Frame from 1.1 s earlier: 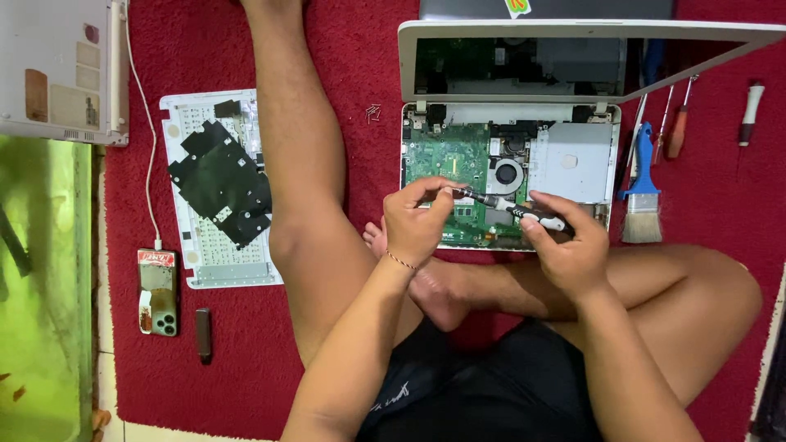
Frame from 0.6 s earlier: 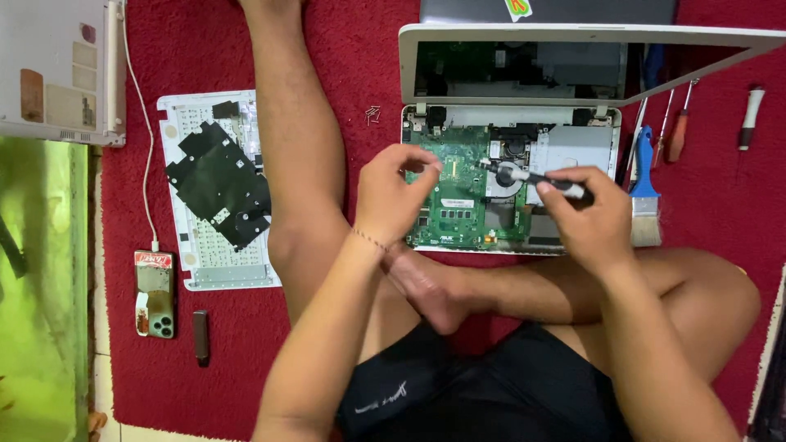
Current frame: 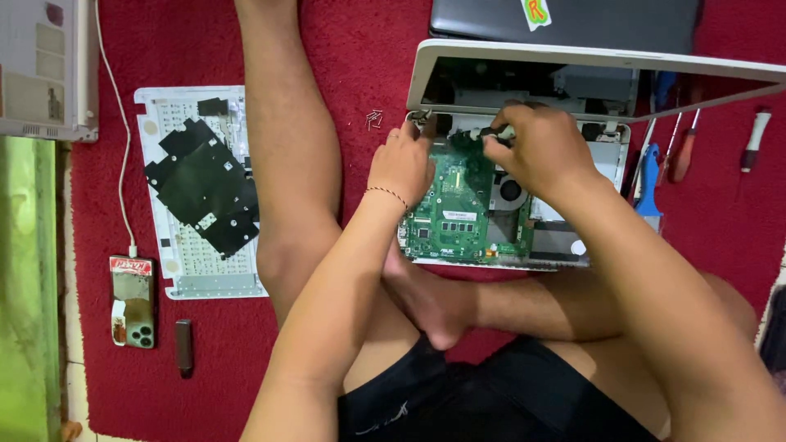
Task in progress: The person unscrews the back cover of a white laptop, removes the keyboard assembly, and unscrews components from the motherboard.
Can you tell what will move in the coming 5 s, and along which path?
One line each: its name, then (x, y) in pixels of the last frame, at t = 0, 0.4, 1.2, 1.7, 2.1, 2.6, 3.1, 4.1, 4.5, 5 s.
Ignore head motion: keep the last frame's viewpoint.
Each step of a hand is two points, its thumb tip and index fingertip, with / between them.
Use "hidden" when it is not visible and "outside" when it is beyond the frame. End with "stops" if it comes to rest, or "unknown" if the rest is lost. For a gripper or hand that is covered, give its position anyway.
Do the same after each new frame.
black and silver precision screwdriver: (494, 133) (487, 134) (482, 132) hidden hidden hidden hidden (461, 136) stops
left hand: (430, 165)/(429, 144) (433, 164)/(433, 125) (431, 162)/(433, 120) (431, 159)/(433, 122) (424, 161)/(427, 126) (423, 164)/(427, 131) (432, 157)/(435, 132) (435, 152)/(439, 144) stops
right hand: (492, 138)/(500, 127) (485, 136)/(492, 125) (479, 136)/(486, 123) (471, 137)/(472, 132) (468, 127)/(480, 134) (475, 137)/(480, 133) (469, 133)/(472, 135) (467, 141)/(476, 138) (462, 137)/(469, 124) (463, 142)/(473, 132)

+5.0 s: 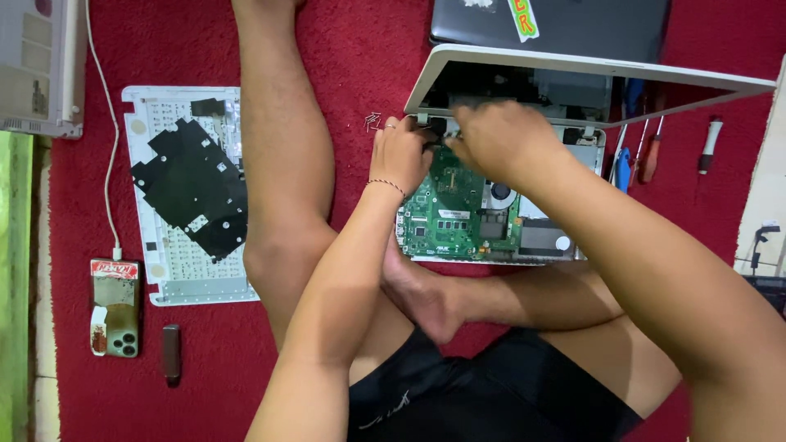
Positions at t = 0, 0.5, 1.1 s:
right hand: (460, 141)/(468, 133) (463, 145)/(455, 120) (467, 143)/(469, 115)

